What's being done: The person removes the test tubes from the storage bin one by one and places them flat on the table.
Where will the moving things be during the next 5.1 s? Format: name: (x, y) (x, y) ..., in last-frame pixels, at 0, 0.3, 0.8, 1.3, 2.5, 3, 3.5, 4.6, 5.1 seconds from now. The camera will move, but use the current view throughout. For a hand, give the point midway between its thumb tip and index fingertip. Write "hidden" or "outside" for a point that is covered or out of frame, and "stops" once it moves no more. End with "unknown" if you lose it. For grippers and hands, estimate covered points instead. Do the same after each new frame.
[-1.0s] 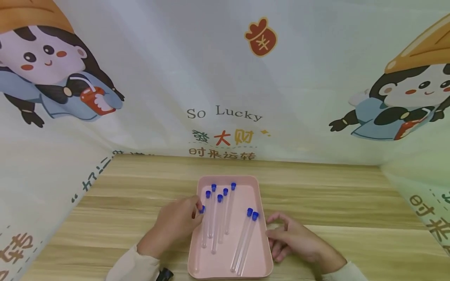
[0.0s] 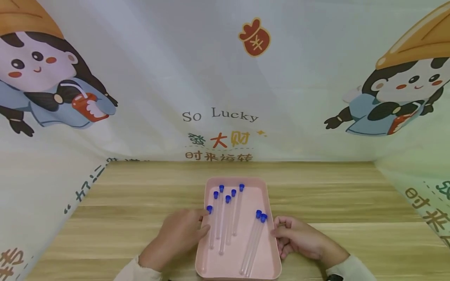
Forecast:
clear test tube with blue cap: (207, 240) (207, 240) (207, 240) (208, 240) (211, 240) (211, 242) (211, 242) (210, 227) (200, 211)
left hand: (206, 215) (204, 220) (205, 219) (203, 226) (206, 226) (206, 229) (207, 229) (206, 216) (197, 204)

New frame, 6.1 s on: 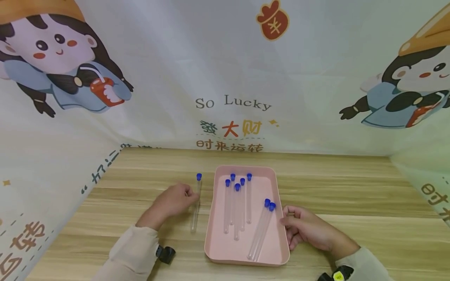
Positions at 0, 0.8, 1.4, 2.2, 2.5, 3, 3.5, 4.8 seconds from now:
left hand: (191, 195) (192, 201) (191, 196) (201, 187) (207, 189) (223, 195) (223, 201) (219, 206)

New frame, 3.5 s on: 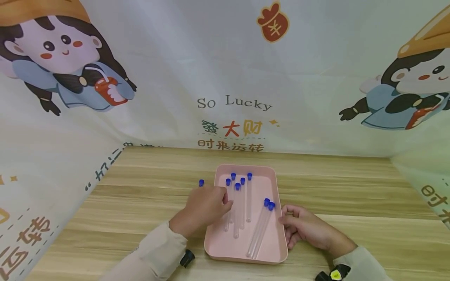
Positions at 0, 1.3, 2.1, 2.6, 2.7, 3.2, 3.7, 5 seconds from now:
left hand: (223, 200) (219, 205) (221, 208) stops

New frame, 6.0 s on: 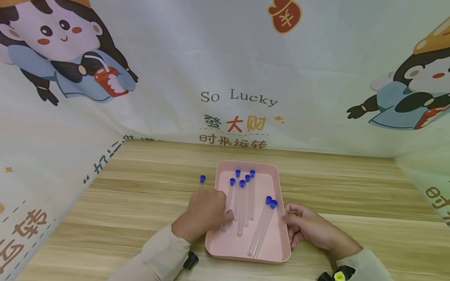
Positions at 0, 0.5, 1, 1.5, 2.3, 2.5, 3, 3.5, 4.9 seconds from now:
clear test tube with blue cap: (228, 205) (227, 204) (227, 204) (227, 204) (226, 200) (226, 192) (222, 186) (208, 185) (189, 201)
left hand: (220, 208) (219, 206) (218, 206) (218, 207) (214, 201) (215, 197) (211, 192) (198, 191) (183, 202)

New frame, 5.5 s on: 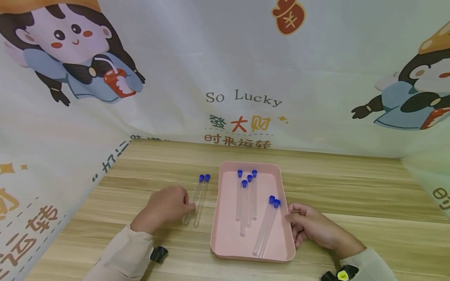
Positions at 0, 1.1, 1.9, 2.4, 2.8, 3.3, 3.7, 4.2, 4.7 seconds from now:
left hand: (187, 203) (187, 205) (199, 193) (219, 193) (227, 195) (231, 199) (233, 201) stops

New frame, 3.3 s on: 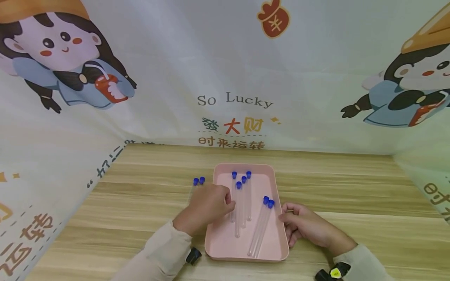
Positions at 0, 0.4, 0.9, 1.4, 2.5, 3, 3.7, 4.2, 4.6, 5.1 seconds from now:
clear test tube with blue cap: (233, 197) (233, 197) (233, 197) (234, 196) (235, 196) (234, 197) (233, 197) (230, 194) (226, 195) (220, 193)
left hand: (225, 200) (227, 202) (228, 205) (227, 205) (227, 207) (226, 206) (223, 207) (219, 207) (216, 208) (209, 207)

